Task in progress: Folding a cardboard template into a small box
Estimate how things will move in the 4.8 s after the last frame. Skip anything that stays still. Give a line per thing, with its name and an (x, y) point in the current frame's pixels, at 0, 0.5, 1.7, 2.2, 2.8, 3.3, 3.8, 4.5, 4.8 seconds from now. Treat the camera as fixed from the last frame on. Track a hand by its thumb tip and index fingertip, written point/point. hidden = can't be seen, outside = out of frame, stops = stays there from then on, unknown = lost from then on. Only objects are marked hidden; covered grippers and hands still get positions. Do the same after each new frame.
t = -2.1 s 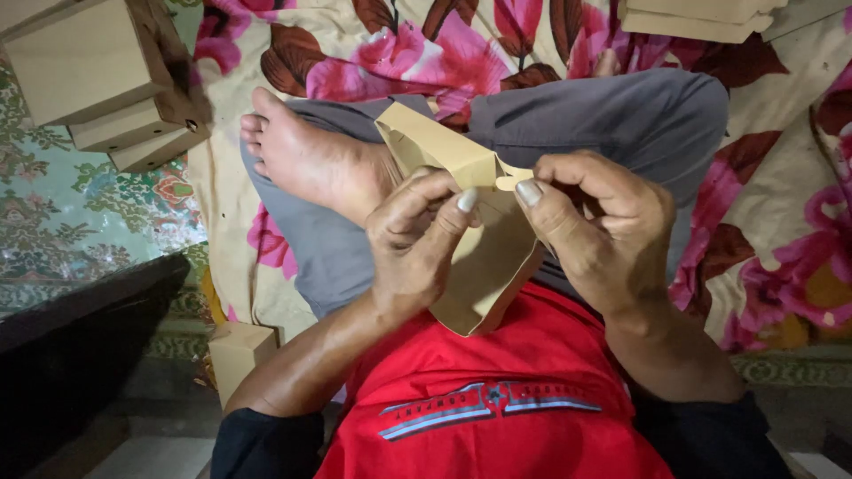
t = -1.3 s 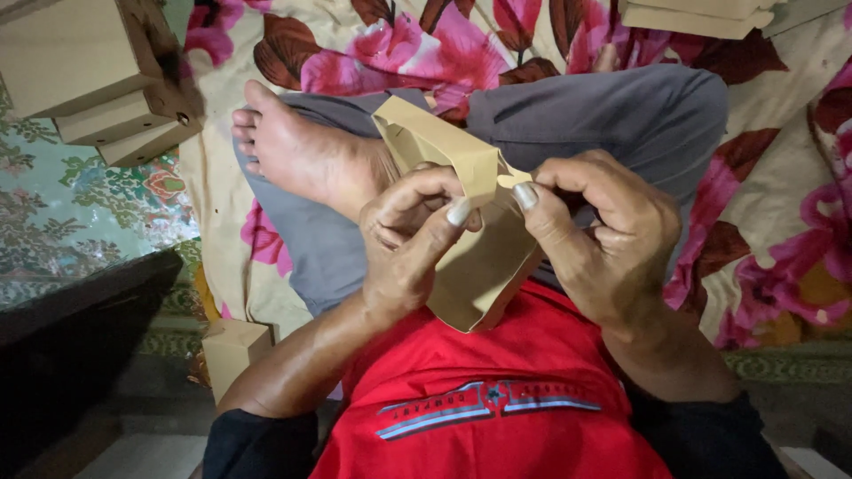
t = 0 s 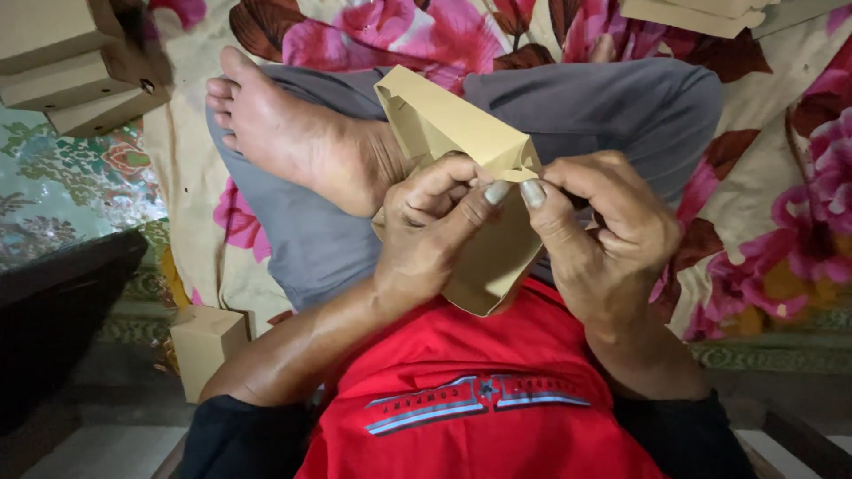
brown cardboard box template: (473, 196) (471, 196) (469, 192) (458, 195) (451, 189) (451, 189) (455, 193) (446, 192) (448, 197)
left hand: (500, 193)/(498, 187) (487, 187)/(485, 190) (490, 186)/(492, 203) (488, 181)/(497, 186) (457, 156)/(479, 164) (485, 155)/(505, 165) (496, 165)/(519, 174) (492, 163)/(507, 185) (488, 167)/(515, 180)
right hand: (537, 177)/(540, 180) (547, 180)/(550, 186) (539, 180)/(549, 185) (523, 185)/(539, 168) (526, 173)/(531, 158) (527, 181)/(534, 161) (537, 183)/(543, 153) (517, 193)/(528, 152) (525, 191)/(537, 155)

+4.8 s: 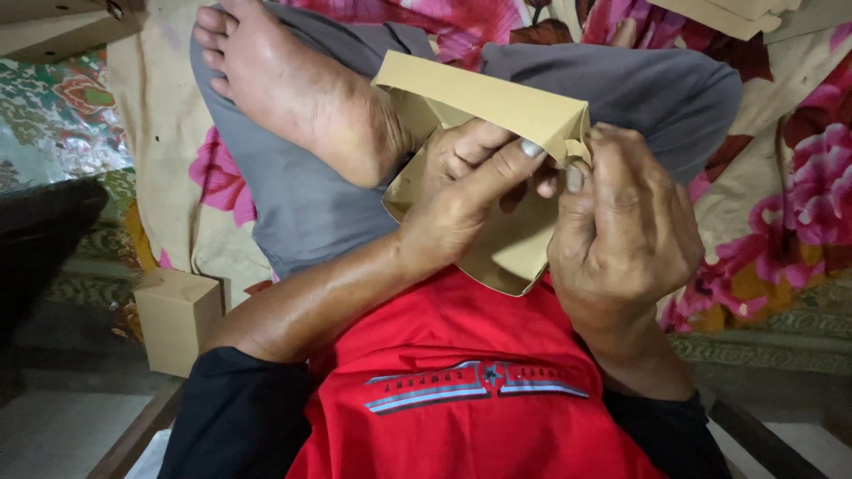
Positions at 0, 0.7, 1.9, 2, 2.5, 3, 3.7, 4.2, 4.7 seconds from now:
brown cardboard box template: (487, 173) (481, 167) (475, 162) (473, 161) (464, 159) (463, 158) (466, 155) (464, 163) (469, 167)
left hand: (536, 144)/(559, 161) (531, 150)/(547, 154) (523, 155)/(550, 139) (527, 157)/(546, 139) (576, 213)/(547, 218) (544, 188)/(527, 222) (549, 183)/(565, 193) (513, 186)/(512, 225) (519, 163)/(523, 201)
right hand: (584, 174)/(596, 135) (556, 183)/(579, 136) (565, 157)/(579, 115) (566, 156)/(573, 120) (567, 155)/(572, 140) (572, 159)/(579, 149) (573, 138)/(575, 137) (590, 188)/(591, 148) (565, 181)/(597, 155)

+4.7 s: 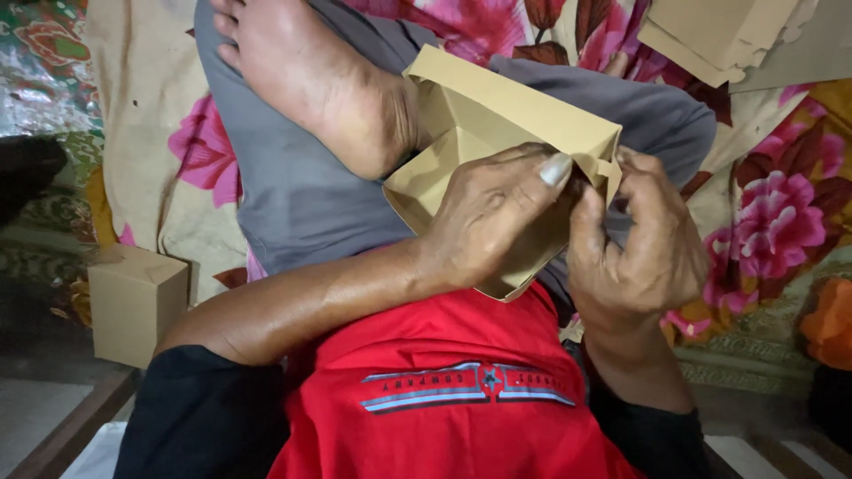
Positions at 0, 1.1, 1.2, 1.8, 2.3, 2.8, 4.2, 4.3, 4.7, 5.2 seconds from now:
brown cardboard box template: (501, 168) (635, 142) (630, 146) (552, 165) (564, 167) (561, 168) (553, 175) stops
left hand: (557, 168)/(548, 207) (551, 59)/(569, 14) (561, 65)/(573, 38) (502, 87)/(478, 97) (534, 41)/(550, 12) (530, 50)/(539, 27) (522, 64)/(538, 43) (522, 62)/(536, 40) (542, 145)/(540, 144) (513, 102)/(519, 93)
right hand: (596, 190)/(623, 170) outside outside/(743, 43) (573, 52)/(578, 20) (570, 47)/(577, 29) (583, 46)/(570, 43) (570, 54)/(545, 44) (571, 57)/(546, 45) (567, 49)/(545, 46) (568, 60)/(541, 60)

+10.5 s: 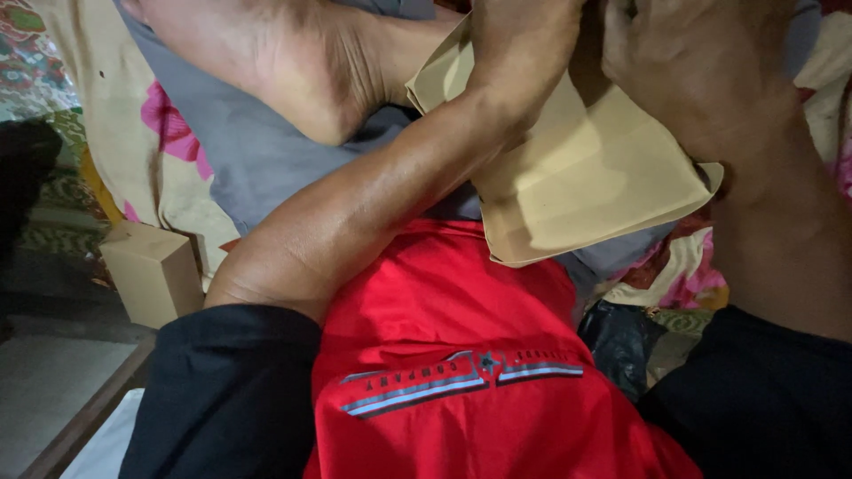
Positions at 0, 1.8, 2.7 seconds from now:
left hand: outside/(563, 33) (469, 35)/(477, 17) (474, 49)/(477, 21)

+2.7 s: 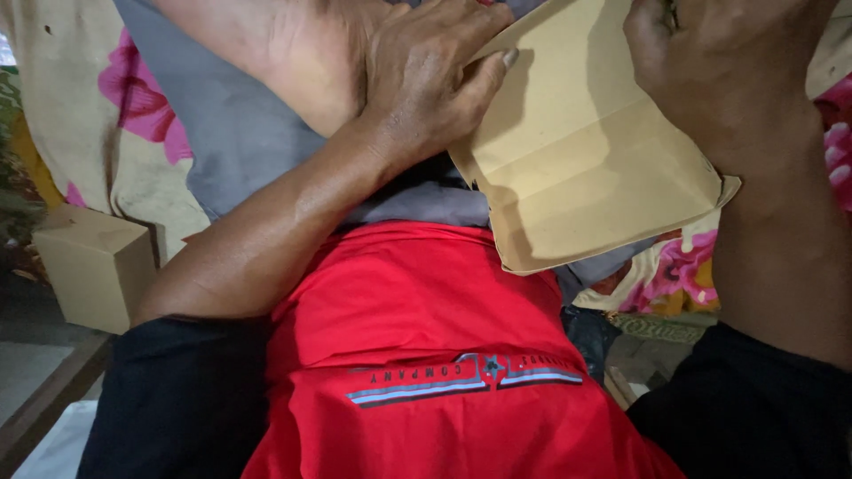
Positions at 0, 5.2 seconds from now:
left hand: (507, 54)/(511, 26) (460, 50)/(484, 28)
right hand: outside/(691, 21) outside/(704, 6)

